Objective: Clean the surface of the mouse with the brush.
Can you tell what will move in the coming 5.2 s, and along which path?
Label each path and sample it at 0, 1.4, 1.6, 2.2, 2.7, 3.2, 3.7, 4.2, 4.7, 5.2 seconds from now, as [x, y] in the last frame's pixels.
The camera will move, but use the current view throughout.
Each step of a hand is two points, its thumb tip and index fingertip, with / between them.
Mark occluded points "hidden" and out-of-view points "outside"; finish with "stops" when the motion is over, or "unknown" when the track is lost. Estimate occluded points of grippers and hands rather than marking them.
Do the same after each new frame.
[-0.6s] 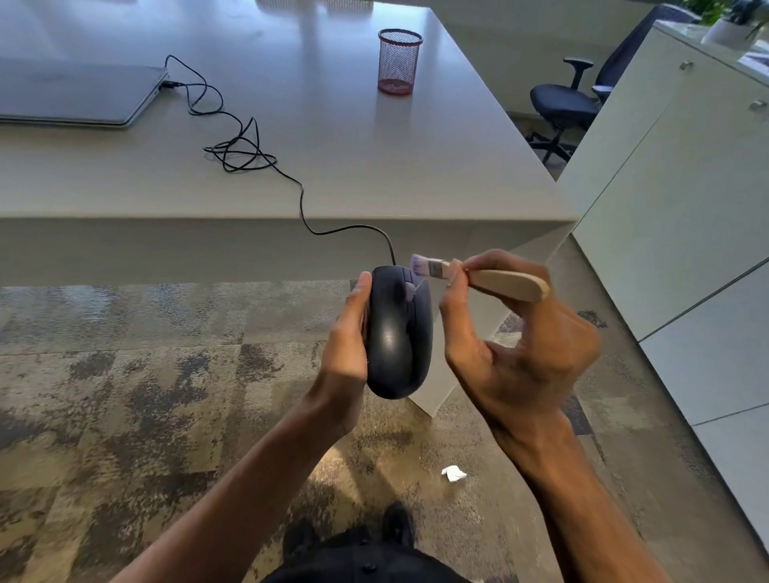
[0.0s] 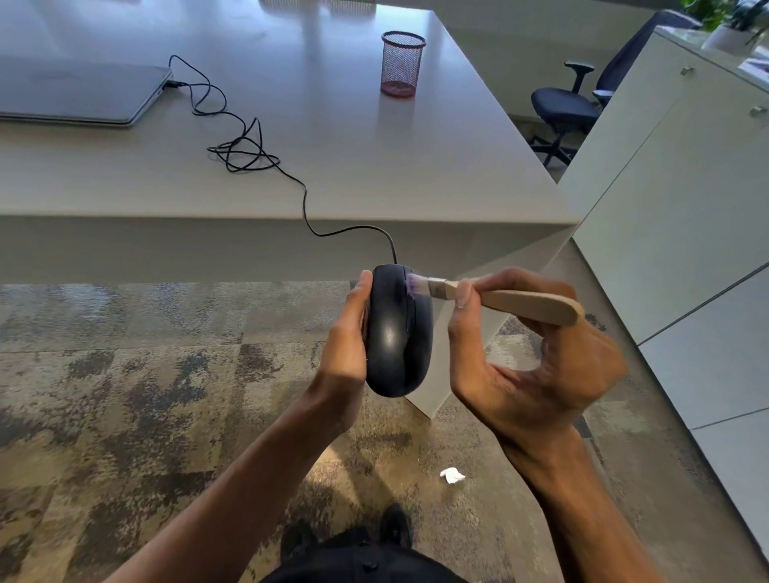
black wired computer mouse: [399, 331] [392, 333] [397, 334] [394, 334] [397, 335] [395, 330] [390, 318] [390, 323] [395, 320] [392, 316]
wooden-handled brush with purple bristles: [490, 299] [522, 255] [496, 245] [482, 242] [490, 228] [481, 238] [457, 302] [525, 228] [515, 228] [496, 285]
left hand: [368, 277]/[406, 285] [367, 277]/[418, 294] [374, 277]/[422, 295] [373, 278]/[421, 296] [376, 281]/[425, 295] [369, 276]/[416, 292] [367, 268]/[409, 285] [374, 266]/[429, 292] [377, 266]/[431, 287] [372, 265]/[429, 276]
right hand: [465, 283]/[486, 280] [502, 253]/[511, 236] [482, 246]/[489, 228] [475, 234]/[481, 218] [474, 224]/[484, 210] [463, 236]/[478, 218] [449, 299]/[455, 281] [513, 217]/[523, 208] [508, 217]/[516, 207] [491, 274]/[497, 260]

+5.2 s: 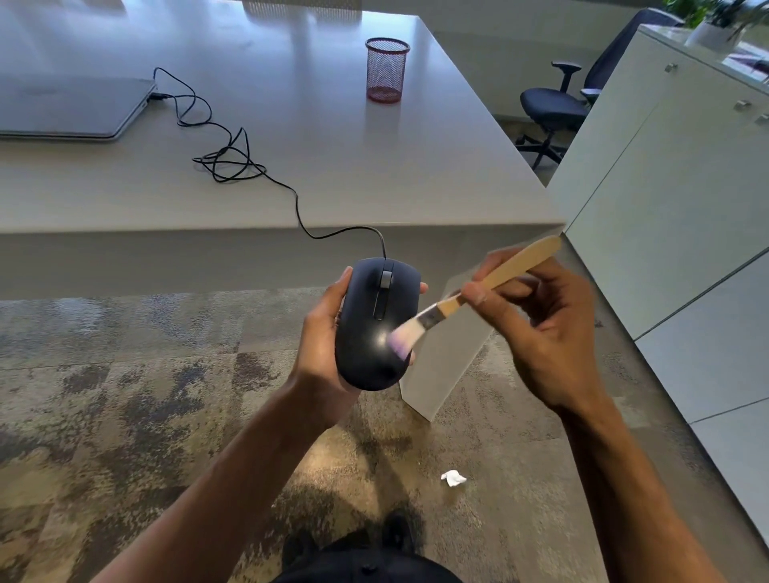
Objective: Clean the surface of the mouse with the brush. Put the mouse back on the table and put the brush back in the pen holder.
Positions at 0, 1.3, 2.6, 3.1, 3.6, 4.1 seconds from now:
black wired computer mouse: [377, 323] [393, 164] [362, 128] [367, 136] [366, 142] [366, 143]
wooden-handled brush with purple bristles: [476, 290] [529, 132] [426, 47] [425, 43] [424, 22] [401, 32]
left hand: [355, 273]/[413, 282] [379, 127]/[396, 136] [350, 98]/[357, 111] [354, 107]/[363, 117] [353, 108]/[358, 112] [347, 112]/[349, 117]
right hand: [470, 279]/[476, 265] [530, 125]/[525, 121] [426, 43]/[422, 44] [425, 41]/[421, 37] [422, 21]/[423, 16] [396, 26]/[401, 28]

